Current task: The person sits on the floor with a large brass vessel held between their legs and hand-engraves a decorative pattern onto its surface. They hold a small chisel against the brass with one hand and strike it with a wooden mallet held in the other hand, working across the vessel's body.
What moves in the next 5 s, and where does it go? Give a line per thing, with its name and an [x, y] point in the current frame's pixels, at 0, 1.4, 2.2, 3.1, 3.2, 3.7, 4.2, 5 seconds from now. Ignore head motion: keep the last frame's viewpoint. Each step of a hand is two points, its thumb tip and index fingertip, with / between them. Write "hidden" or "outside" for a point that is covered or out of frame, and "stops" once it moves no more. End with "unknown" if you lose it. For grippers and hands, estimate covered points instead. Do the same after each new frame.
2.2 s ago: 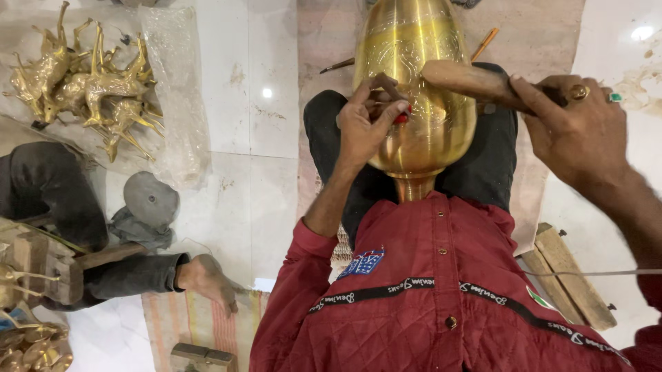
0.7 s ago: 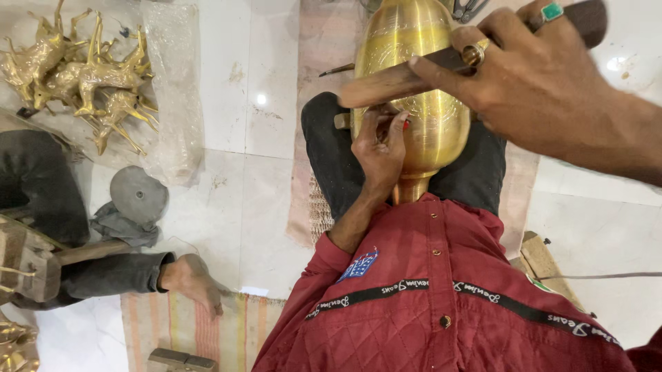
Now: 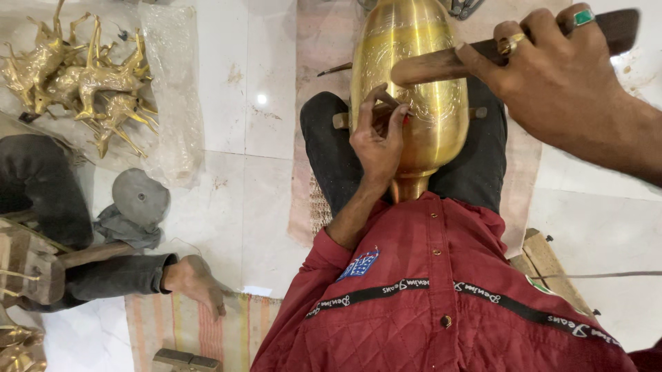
small metal chisel: [391, 102] [419, 84] [440, 89] [448, 102] [449, 102] [447, 103] [429, 82] [393, 82]
wooden stick mallet: [507, 52] [523, 51] [540, 83] [511, 129] [503, 136] [535, 121] [554, 59] [512, 50]
left hand: [399, 108]/[381, 87] [419, 101]/[415, 67] [429, 102]/[445, 71] [428, 105]/[465, 86] [429, 108]/[464, 90] [431, 110]/[460, 95] [421, 99]/[434, 67] [400, 95]/[388, 64]
right hand: [508, 68]/[465, 38] [546, 67]/[514, 33] [551, 115]/[564, 68] [516, 171]/[527, 131] [512, 172]/[514, 132] [537, 154]/[556, 118] [559, 94]/[559, 49] [534, 57]/[490, 35]

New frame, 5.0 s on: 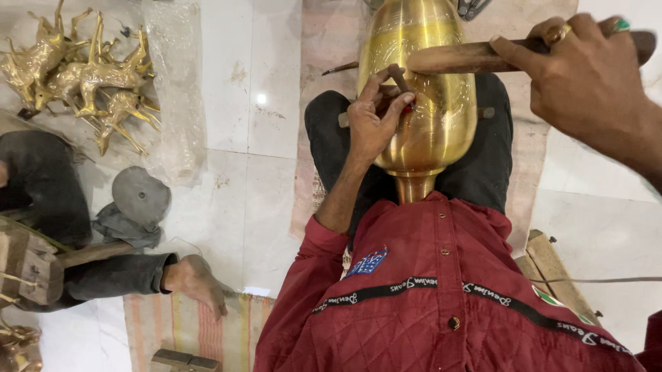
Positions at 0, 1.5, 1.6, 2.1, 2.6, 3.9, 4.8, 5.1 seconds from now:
small metal chisel: [401, 84] [382, 94] [383, 96] [391, 108] [392, 123] [400, 140] [398, 104] [407, 94]
wooden stick mallet: [522, 55] [498, 36] [531, 46] [522, 41] [463, 69] [469, 81] [479, 48] [519, 34]
left hand: [408, 97]/[397, 66] [394, 100]/[373, 79] [397, 103]/[380, 86] [404, 110]/[391, 99] [408, 117]/[395, 107] [414, 124]/[402, 114] [415, 105]/[408, 98] [422, 101]/[412, 78]
right hand: [543, 62]/[501, 40] [534, 57]/[493, 21] [543, 56]/[504, 27] [529, 49]/[492, 34] [476, 81]/[414, 73] [477, 106]/[422, 99] [502, 66]/[455, 40] [536, 53]/[476, 26]

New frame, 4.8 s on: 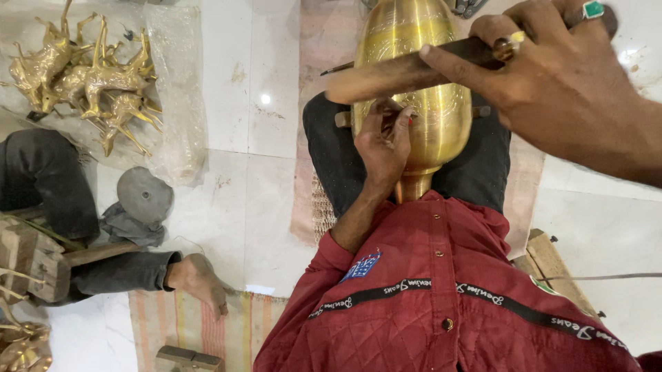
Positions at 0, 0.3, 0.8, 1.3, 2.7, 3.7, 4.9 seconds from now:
small metal chisel: [391, 110] [400, 99] [403, 97] [401, 104] [393, 120] [449, 88] [460, 108]
wooden stick mallet: [463, 58] [504, 43] [496, 45] [502, 45] [521, 80] [530, 99] [527, 139]
left hand: [408, 111]/[401, 103] [415, 106]/[405, 84] [413, 108]/[403, 75] [415, 110]/[406, 94] [408, 108]/[401, 101] [436, 100]/[461, 66] [433, 107]/[468, 95]
right hand: [487, 75]/[440, 51] [521, 62]/[461, 36] [531, 70]/[486, 35] [534, 66]/[474, 39] [562, 104]/[516, 70] [552, 138]/[558, 97] [521, 175]/[544, 142]

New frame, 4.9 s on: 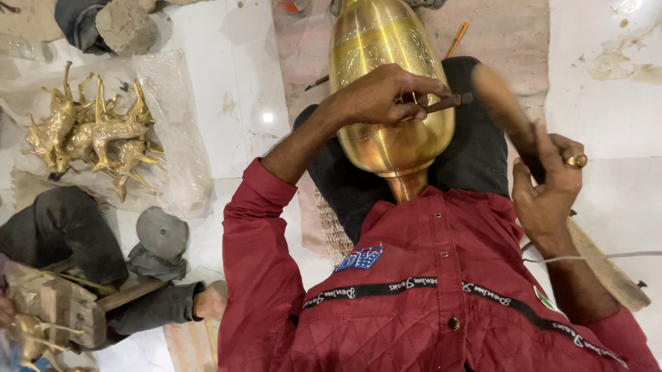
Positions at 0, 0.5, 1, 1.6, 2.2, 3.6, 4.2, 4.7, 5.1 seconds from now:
small metal chisel: [442, 104] [436, 99] [410, 89] [409, 89] [424, 88] [449, 99] [447, 102] [444, 97] [427, 83]
wooden stick mallet: [518, 125] [511, 133] [495, 107] [509, 39] [515, 48] [539, 125] [491, 132] [546, 100] [519, 63]
left hand: [415, 108]/[448, 90] [419, 102]/[447, 81] [413, 104]/[409, 70] [412, 104]/[406, 72] [420, 105]/[424, 69] [427, 111]/[458, 85] [425, 110]/[463, 86] [424, 104]/[456, 85] [418, 102]/[426, 69]
right hand: [519, 163]/[536, 126] [510, 173]/[527, 133] [523, 139]/[518, 110] [552, 69]/[540, 31] [554, 83]/[556, 42] [519, 168]/[554, 126] [497, 172]/[505, 134] [535, 148]/[550, 110] [562, 99]/[549, 58]

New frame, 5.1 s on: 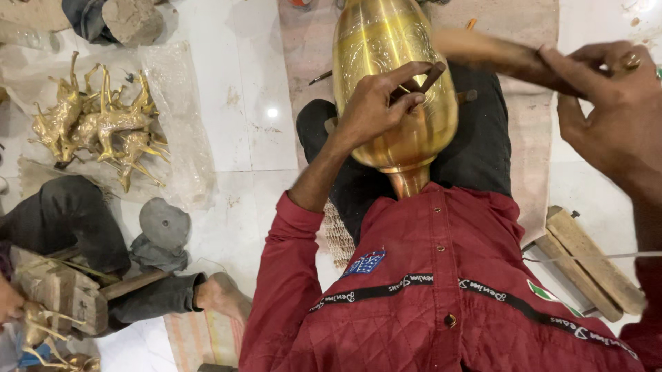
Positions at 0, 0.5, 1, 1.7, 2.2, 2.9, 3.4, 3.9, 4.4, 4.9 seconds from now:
small metal chisel: [429, 81] [407, 77] [375, 108] [379, 117] [385, 125] [388, 128] [417, 73] [441, 79] [448, 81] [453, 87]
wooden stick mallet: [522, 62] [518, 54] [505, 52] [446, 56] [459, 63] [477, 70] [496, 100] [497, 114] [560, 80] [542, 97]
left hand: [419, 100]/[428, 66] [408, 93]/[401, 63] [390, 111]/[374, 97] [396, 117]/[380, 105] [399, 117]/[381, 106] [403, 120]/[389, 114] [419, 84]/[416, 41] [432, 96]/[451, 56] [434, 96]/[458, 59] [430, 97]/[462, 71]
right hand: [564, 99]/[553, 58] [570, 69]/[527, 38] [535, 69]/[486, 46] [478, 69]/[417, 56] [466, 86]/[412, 75] [475, 101]/[425, 84] [517, 131]/[512, 98] [519, 143]/[516, 109] [532, 136]/[559, 87] [529, 144]/[543, 102]

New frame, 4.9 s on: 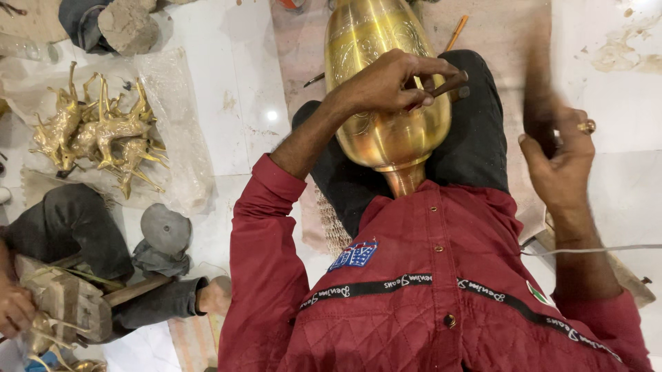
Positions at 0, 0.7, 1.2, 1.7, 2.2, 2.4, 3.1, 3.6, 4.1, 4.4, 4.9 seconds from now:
small metal chisel: [447, 86] [407, 48] [288, 135] [295, 134] [290, 88] [297, 58] [319, 37] [299, 45] [355, 63] stops
wooden stick mallet: [539, 93] [513, 114] [500, 116] [503, 99] [490, 78] [471, 79] [464, 95] [493, 89] [471, 43] [456, 43] [447, 16]
left hand: [424, 96]/[456, 69] [401, 60]/[413, 22] [294, 132]/[283, 126] [302, 131]/[292, 125] [299, 83]/[294, 74] [298, 47]/[312, 48] [321, 20]/[335, 30] [306, 41]/[303, 33] [368, 79]/[354, 51] [365, 80]/[348, 49] [365, 81]/[345, 52]
right hand: [527, 141]/[540, 98] [507, 160]/[525, 118] [482, 146]/[490, 129] [477, 127]/[486, 117] [454, 111]/[470, 94] [438, 116]/[456, 89] [441, 130]/[451, 97] [482, 111]/[490, 102] [497, 78]/[491, 33] [502, 50]/[471, 31] [478, 22]/[444, 9]

